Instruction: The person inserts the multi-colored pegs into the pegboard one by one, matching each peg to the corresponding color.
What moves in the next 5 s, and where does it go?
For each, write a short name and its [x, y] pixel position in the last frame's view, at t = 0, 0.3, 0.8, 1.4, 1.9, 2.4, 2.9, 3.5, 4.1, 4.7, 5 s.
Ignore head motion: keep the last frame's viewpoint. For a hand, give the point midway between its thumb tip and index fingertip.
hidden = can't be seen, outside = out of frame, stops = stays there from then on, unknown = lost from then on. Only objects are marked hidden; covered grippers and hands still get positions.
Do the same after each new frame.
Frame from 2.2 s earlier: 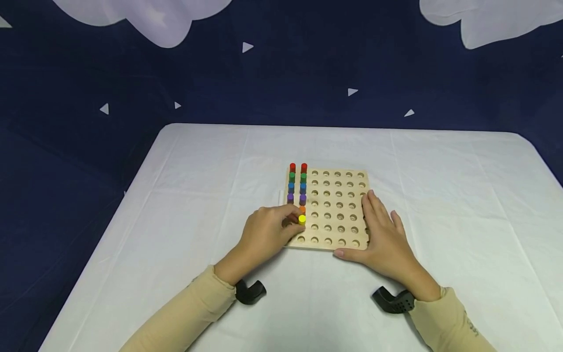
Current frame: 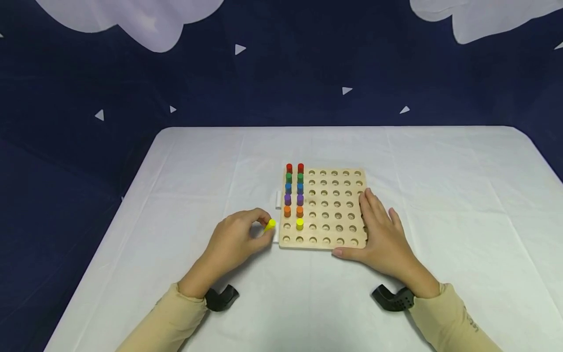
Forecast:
yellow peg: [270, 225] [283, 223] stops
white peg: [276, 235] [276, 235] [276, 235] [276, 235] [276, 232] [280, 232] [297, 234] stops
left hand: [271, 229] [285, 227] [290, 227] [276, 228] [278, 234] [283, 235] [301, 237] [303, 237] [276, 200] [281, 203] [280, 210]

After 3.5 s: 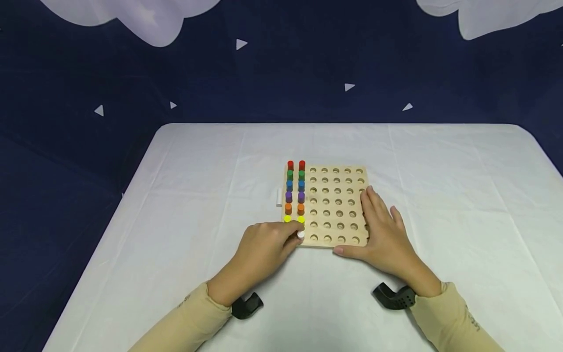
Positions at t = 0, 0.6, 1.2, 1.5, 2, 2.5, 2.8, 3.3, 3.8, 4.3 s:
white peg: [279, 197] [279, 197] [278, 199] [276, 207] [273, 204] [269, 202] [270, 209] [281, 226] [285, 233] [286, 234]
left hand: [304, 235] [277, 198] [282, 201] [280, 208] [278, 204] [273, 203] [273, 211] [283, 225] stops

